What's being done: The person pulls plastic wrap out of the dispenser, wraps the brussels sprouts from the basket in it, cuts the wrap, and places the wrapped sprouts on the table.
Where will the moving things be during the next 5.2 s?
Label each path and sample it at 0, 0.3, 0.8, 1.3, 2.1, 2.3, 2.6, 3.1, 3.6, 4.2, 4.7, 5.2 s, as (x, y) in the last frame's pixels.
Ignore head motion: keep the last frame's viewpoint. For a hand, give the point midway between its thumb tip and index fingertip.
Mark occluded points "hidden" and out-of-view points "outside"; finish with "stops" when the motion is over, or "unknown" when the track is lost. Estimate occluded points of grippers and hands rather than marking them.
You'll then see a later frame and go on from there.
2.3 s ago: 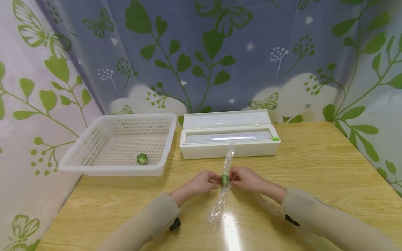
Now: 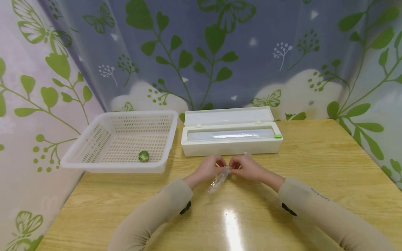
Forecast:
brussels sprout in plastic wrap: (227, 170) (228, 173) (231, 174) (229, 177) (229, 178) (230, 179) (226, 172) (225, 174) (226, 173) (225, 167) stops

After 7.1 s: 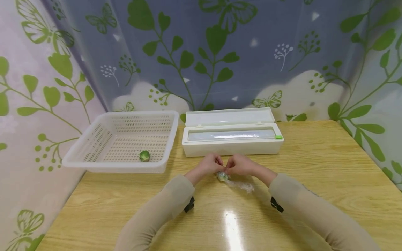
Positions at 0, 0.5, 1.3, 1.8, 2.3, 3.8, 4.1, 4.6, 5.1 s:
brussels sprout in plastic wrap: (222, 176) (221, 177) (224, 166) (224, 170) (227, 173) (229, 173) (230, 173) (230, 175) (231, 179)
left hand: (223, 165) (220, 168) (220, 163) (221, 170) (223, 168) (225, 168) (227, 169) (228, 175) (228, 180)
right hand: (225, 169) (224, 169) (227, 164) (226, 166) (227, 169) (229, 170) (231, 174) (230, 174) (234, 177)

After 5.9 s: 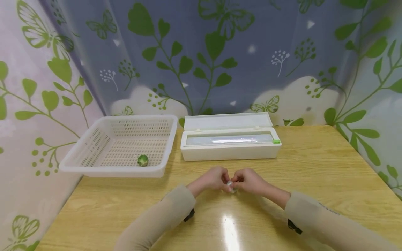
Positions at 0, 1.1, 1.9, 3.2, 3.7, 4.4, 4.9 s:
brussels sprout in plastic wrap: (231, 185) (224, 173) (224, 173) (226, 172) stops
left hand: (228, 184) (223, 172) (225, 171) (226, 173) stops
right hand: (229, 182) (222, 170) (222, 166) (224, 173) (228, 175) (229, 175) (232, 172)

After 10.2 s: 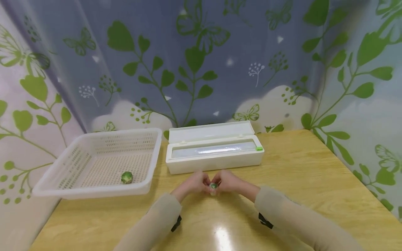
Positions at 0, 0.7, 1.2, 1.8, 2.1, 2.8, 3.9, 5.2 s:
brussels sprout in plastic wrap: (214, 187) (211, 185) (213, 181) (226, 173) (238, 168) (276, 162) (277, 165) hidden
left hand: (212, 186) (210, 187) (211, 184) (206, 175) (201, 175) (189, 179) (191, 179) unknown
right hand: (212, 187) (208, 186) (211, 182) (223, 172) (235, 167) (271, 160) (274, 161) (258, 156)

